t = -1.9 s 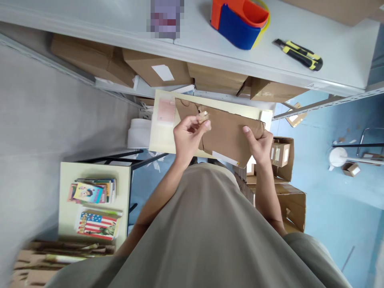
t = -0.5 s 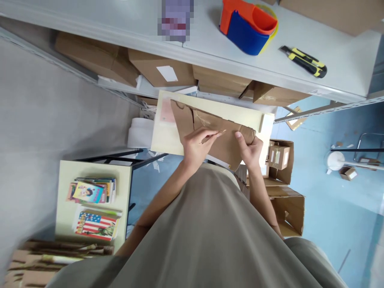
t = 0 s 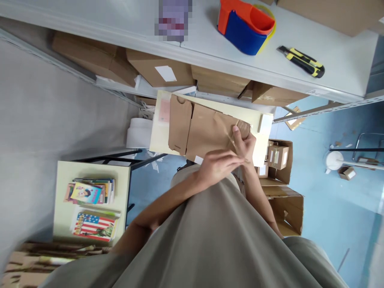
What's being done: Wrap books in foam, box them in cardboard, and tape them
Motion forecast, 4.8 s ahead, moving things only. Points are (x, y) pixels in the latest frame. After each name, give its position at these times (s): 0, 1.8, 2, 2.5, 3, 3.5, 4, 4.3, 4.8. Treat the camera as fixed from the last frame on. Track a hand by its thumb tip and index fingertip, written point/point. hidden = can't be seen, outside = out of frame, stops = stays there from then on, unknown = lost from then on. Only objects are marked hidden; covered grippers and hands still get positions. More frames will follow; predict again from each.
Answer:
small brown cardboard box: (207, 130) (205, 140) (204, 141) (207, 135) (225, 123) (223, 127) (221, 138) (222, 140) (223, 140)
left hand: (243, 162)/(244, 165) (109, 76)/(100, 88) (139, 86)/(139, 93) (163, 112)/(168, 114) (199, 135)/(199, 136) (207, 138)/(205, 139) (191, 120)/(193, 121) (185, 120)/(189, 123) (192, 132)/(184, 127)
right hand: (234, 125)/(240, 142) (224, 133)/(231, 139) (228, 139)/(234, 145) (241, 146)/(245, 142) (258, 133)/(257, 132) (252, 136)/(250, 134) (255, 137)/(257, 134) (259, 138)/(261, 133) (261, 140)/(262, 134)

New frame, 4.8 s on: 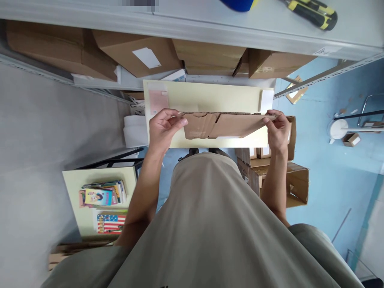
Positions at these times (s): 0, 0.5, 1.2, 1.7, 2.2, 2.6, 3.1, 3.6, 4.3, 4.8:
small brown cardboard box: (223, 125) (223, 124) (222, 117) (222, 117) (225, 119) (229, 117) (225, 122) (230, 122) (235, 123) (232, 124)
left hand: (187, 121)/(178, 116) (182, 115)/(179, 114) (190, 116)/(186, 112) (197, 114)/(189, 107) (203, 115)/(200, 107) (202, 116)/(202, 111) (208, 123)/(201, 112) (210, 121)/(202, 107) (219, 130)/(210, 115) (213, 123)/(210, 124)
right hand: (264, 118)/(265, 111) (261, 119)/(262, 114) (251, 123)/(250, 119) (248, 120)/(249, 114) (245, 120)/(244, 117) (253, 117)/(246, 116) (237, 122)/(241, 115) (243, 119)/(240, 109) (246, 129)/(243, 116) (245, 127)/(240, 123)

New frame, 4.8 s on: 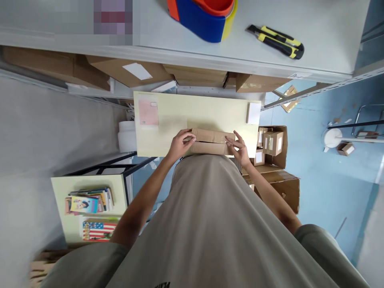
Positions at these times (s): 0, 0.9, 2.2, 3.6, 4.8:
small brown cardboard box: (211, 142) (213, 142) (211, 126) (208, 121) (208, 121)
orange and blue tape dispenser: (203, 15) (203, 15) (203, 15) (203, 15) (190, 105)
left hand: (196, 138)/(195, 138) (191, 140)/(190, 139) (190, 122)/(190, 118) (181, 69)/(194, 57) (125, 100)/(153, 91)
right hand: (228, 143)/(224, 138) (228, 144)/(227, 139) (226, 128)/(224, 123) (206, 45)/(212, 8) (186, 122)/(197, 110)

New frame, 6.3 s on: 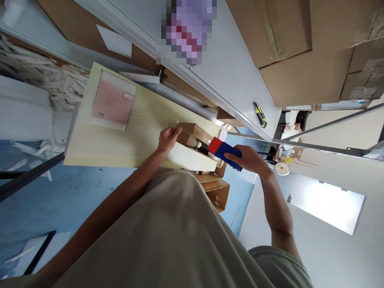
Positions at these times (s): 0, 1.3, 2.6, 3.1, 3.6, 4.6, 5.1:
small brown cardboard box: (193, 138) (196, 146) (196, 152) (197, 153) (198, 153) (205, 156) (210, 156)
orange and blue tape dispenser: (226, 153) (220, 155) (217, 162) (218, 162) (219, 161) (225, 161) (258, 98)
left hand: (184, 127)/(179, 133) (197, 148)/(201, 140) (194, 155)/(196, 146) (194, 156)/(196, 147) (198, 160)/(203, 142) (202, 168)/(205, 144) (239, 128)/(252, 108)
right hand: (222, 153)/(232, 159) (215, 155)/(228, 159) (216, 164)/(217, 164) (218, 163)/(219, 163) (219, 163)/(220, 162) (224, 162)/(225, 162) (256, 116)/(262, 99)

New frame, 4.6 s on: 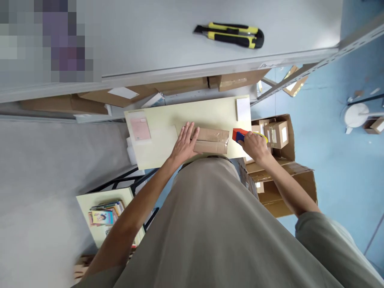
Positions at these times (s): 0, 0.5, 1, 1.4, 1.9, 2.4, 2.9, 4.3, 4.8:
small brown cardboard box: (210, 141) (205, 140) (205, 140) (207, 137) (196, 129) (195, 132) (192, 124) (194, 131) (194, 131)
orange and blue tape dispenser: (246, 138) (150, 15) (143, 36) stops
left hand: (207, 155)/(200, 128) (181, 90)/(153, 44) (179, 126)/(178, 119) (197, 136)/(193, 139) (175, 142)/(177, 140) (176, 143)/(176, 139) (163, 134)/(164, 126) (140, 133)/(137, 132) (138, 138)/(138, 134)
right hand: (241, 141)/(247, 139) (158, 53)/(148, 9) (189, 98)/(195, 68) (217, 138)/(223, 139) (218, 140)/(218, 134) (216, 135)/(216, 133) (221, 127)/(216, 126) (147, 149)/(149, 149) (145, 134)/(149, 133)

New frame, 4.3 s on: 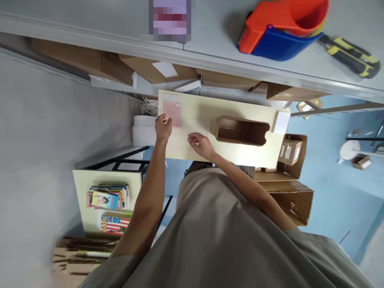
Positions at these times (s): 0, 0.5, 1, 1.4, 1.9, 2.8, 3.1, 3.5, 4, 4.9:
small brown cardboard box: (242, 131) (242, 131) (242, 131) (242, 131) (242, 131) (242, 131) (242, 131) (238, 129) (234, 128) (234, 126)
pink book in foam wrap: (172, 113) (172, 113) (168, 114) (216, 137) (258, 134) (240, 133) (234, 131) stops
left hand: (172, 118)/(167, 115) (166, 121)/(166, 117) (160, 116)/(155, 113) (206, 136)/(204, 135) (258, 132)/(263, 131) (232, 133)/(237, 132) (215, 126)/(216, 122) (218, 129)/(214, 127) unknown
right hand: (187, 138)/(186, 138) (175, 119)/(178, 119) (166, 119)/(167, 119) (218, 150)/(213, 144) (273, 135)/(269, 123) (261, 133)/(254, 129) (270, 135)/(264, 132) (261, 134)/(259, 138) (248, 132)/(253, 135) (254, 125)/(254, 128)

